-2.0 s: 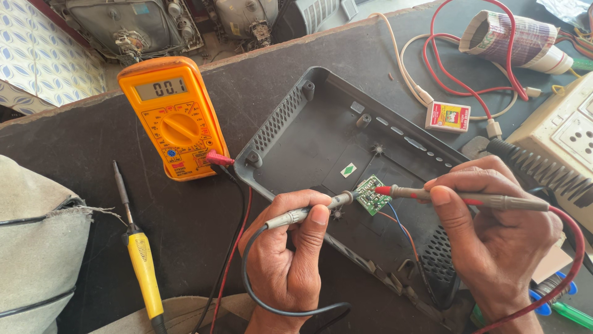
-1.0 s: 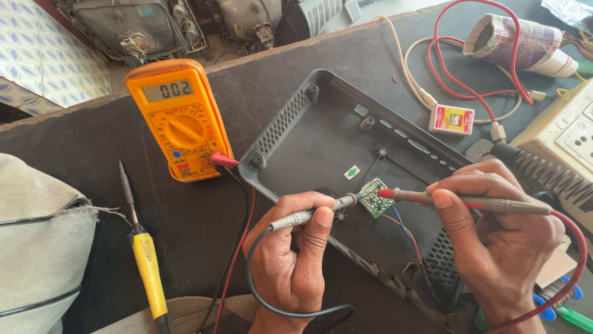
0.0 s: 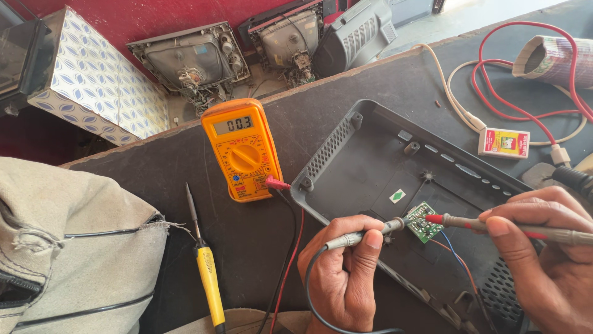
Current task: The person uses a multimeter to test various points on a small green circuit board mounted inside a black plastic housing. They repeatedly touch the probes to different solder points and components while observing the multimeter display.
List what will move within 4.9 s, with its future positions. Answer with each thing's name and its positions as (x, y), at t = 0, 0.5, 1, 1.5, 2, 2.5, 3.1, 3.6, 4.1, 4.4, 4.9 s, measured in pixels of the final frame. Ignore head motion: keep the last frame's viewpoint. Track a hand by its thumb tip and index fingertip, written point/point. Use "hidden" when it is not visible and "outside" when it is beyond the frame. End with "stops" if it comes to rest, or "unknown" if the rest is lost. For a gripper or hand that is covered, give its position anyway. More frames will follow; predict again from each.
red-tipped grey multimeter probe: (512, 229) (520, 230) (539, 228) (540, 226) (535, 225) (533, 225) (527, 223) (532, 224) (540, 225) stops
right hand: (492, 222)/(488, 220) (497, 219)/(497, 215) (507, 208)/(510, 206) (509, 208)/(513, 206) (505, 208)/(508, 205) (503, 207)/(506, 205) (502, 209)/(503, 207) (501, 210)/(498, 207) (510, 205)/(511, 205) stops

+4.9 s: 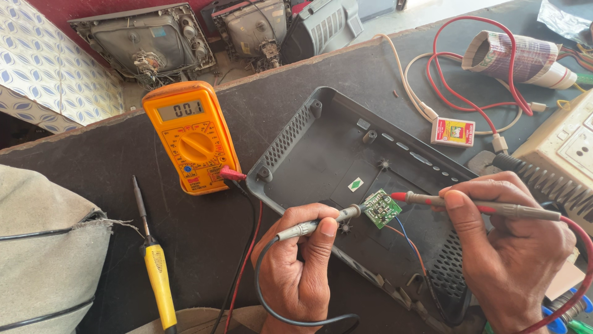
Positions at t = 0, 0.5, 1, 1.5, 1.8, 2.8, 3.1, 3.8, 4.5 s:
red-tipped grey multimeter probe: (475, 206) (474, 203) (474, 202) (473, 201) (469, 199) (467, 199) (468, 200) (489, 200) (487, 200)
right hand: (453, 189)/(452, 190) (452, 187)/(451, 187) (454, 184)/(454, 186) (452, 185)/(454, 187) (447, 185)/(449, 186) (447, 188)/(441, 187) (451, 185)/(446, 184) (476, 181)/(466, 185) (475, 181)/(465, 186)

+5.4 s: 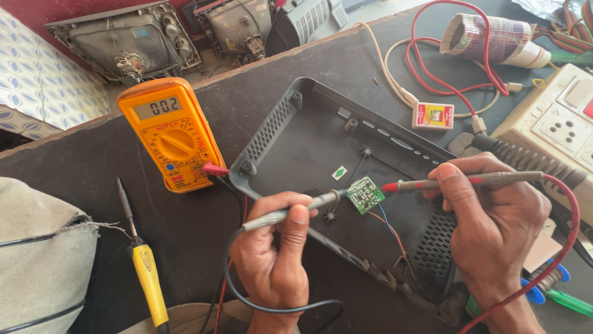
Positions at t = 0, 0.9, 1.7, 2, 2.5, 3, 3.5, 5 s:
red-tipped grey multimeter probe: (461, 182) (465, 181) (485, 183) (488, 196) (486, 203) (483, 208) (474, 208) (475, 206)
black-tipped grey multimeter probe: (295, 210) (284, 211) (281, 215) (281, 219) (285, 225) (285, 222) (285, 217) (286, 214)
left hand: (301, 207)/(304, 201) (287, 206)/(295, 201) (285, 211)/(291, 205) (284, 216)/(287, 208) (287, 221)/(291, 216) (288, 220)/(290, 213) (290, 211)/(295, 211) (290, 209)/(296, 208)
right hand: (447, 164)/(438, 172) (453, 164)/(443, 172) (481, 163)/(463, 173) (489, 183)/(475, 189) (486, 189)/(475, 197) (481, 193)/(470, 201) (478, 194)/(466, 203) (475, 195)/(464, 200)

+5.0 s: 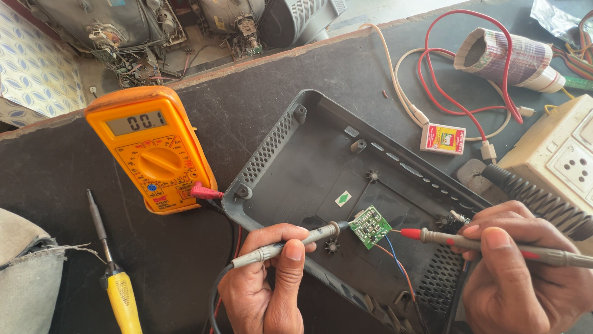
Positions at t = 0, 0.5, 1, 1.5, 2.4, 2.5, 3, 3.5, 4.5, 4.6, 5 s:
red-tipped grey multimeter probe: (498, 248) (499, 248) (493, 245) (492, 245) (492, 245) (494, 244) (479, 230) (486, 236) (501, 241) (503, 241) (506, 240)
right hand: (499, 236)/(485, 239) (499, 231)/(482, 240) (495, 237)/(480, 238) (496, 235)/(479, 239) (496, 231)/(479, 237) (499, 234)/(482, 239) (493, 230)/(478, 236) (498, 227)/(487, 234) (489, 218)/(473, 226) (490, 217)/(474, 225) (494, 218)/(479, 226)

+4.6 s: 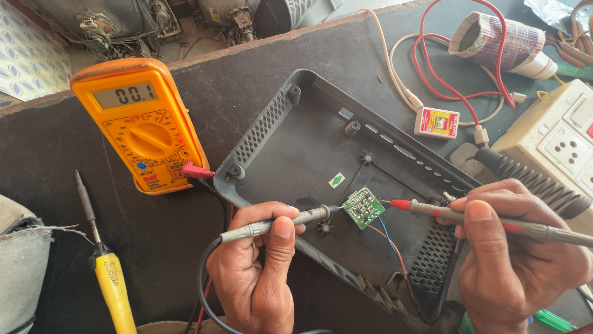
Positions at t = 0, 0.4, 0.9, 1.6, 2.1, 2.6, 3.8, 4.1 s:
red-tipped grey multimeter probe: (491, 223) (495, 221) (496, 222) (519, 221) (458, 258) (448, 259) (471, 223) (470, 221)
black-tipped grey multimeter probe: (280, 224) (280, 224) (281, 225) (279, 254) (419, 282) (425, 283) (451, 242) (451, 242)
orange multimeter selector dial: (150, 141) (150, 141) (150, 141) (150, 141) (150, 141) (150, 141) (150, 141) (162, 141)
left hand: (286, 220)/(290, 212) (285, 221)/(290, 215) (284, 222)/(291, 217) (299, 243)/(295, 228) unknown
right hand: (479, 199)/(464, 209) (483, 200)/(469, 209) (481, 198)/(468, 208) (501, 218)/(502, 200) (419, 284)/(433, 270) (428, 287)/(426, 272) (442, 243)/(452, 240) (445, 243)/(452, 241)

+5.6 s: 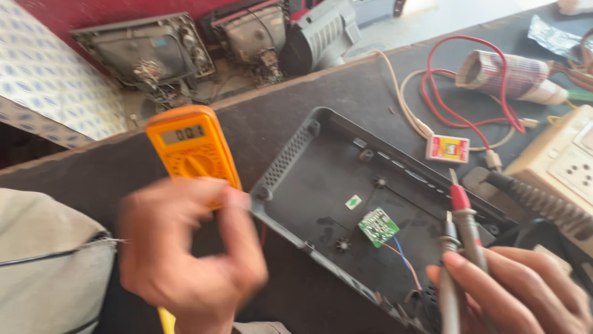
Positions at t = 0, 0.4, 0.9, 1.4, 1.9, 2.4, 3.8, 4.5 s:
red-tipped grey multimeter probe: (473, 249) (464, 248) (517, 239) (499, 251) (482, 253) (475, 249) stops
black-tipped grey multimeter probe: (449, 276) (441, 273) (329, 282) (337, 285) (343, 284) stops
left hand: (233, 194)/(216, 199) (435, 310)/(451, 301) (346, 281)/(334, 273) (361, 281)/(349, 276) (368, 280)/(356, 273) (370, 282)/(356, 273) (367, 281)/(354, 274) (367, 277)/(355, 273)
right hand: (438, 277)/(459, 256) (447, 280)/(449, 250) (525, 238)/(490, 217) (492, 228)/(474, 231) (471, 230)/(457, 230) (463, 230)/(451, 228) (461, 236)/(449, 239) (457, 231)/(455, 229)

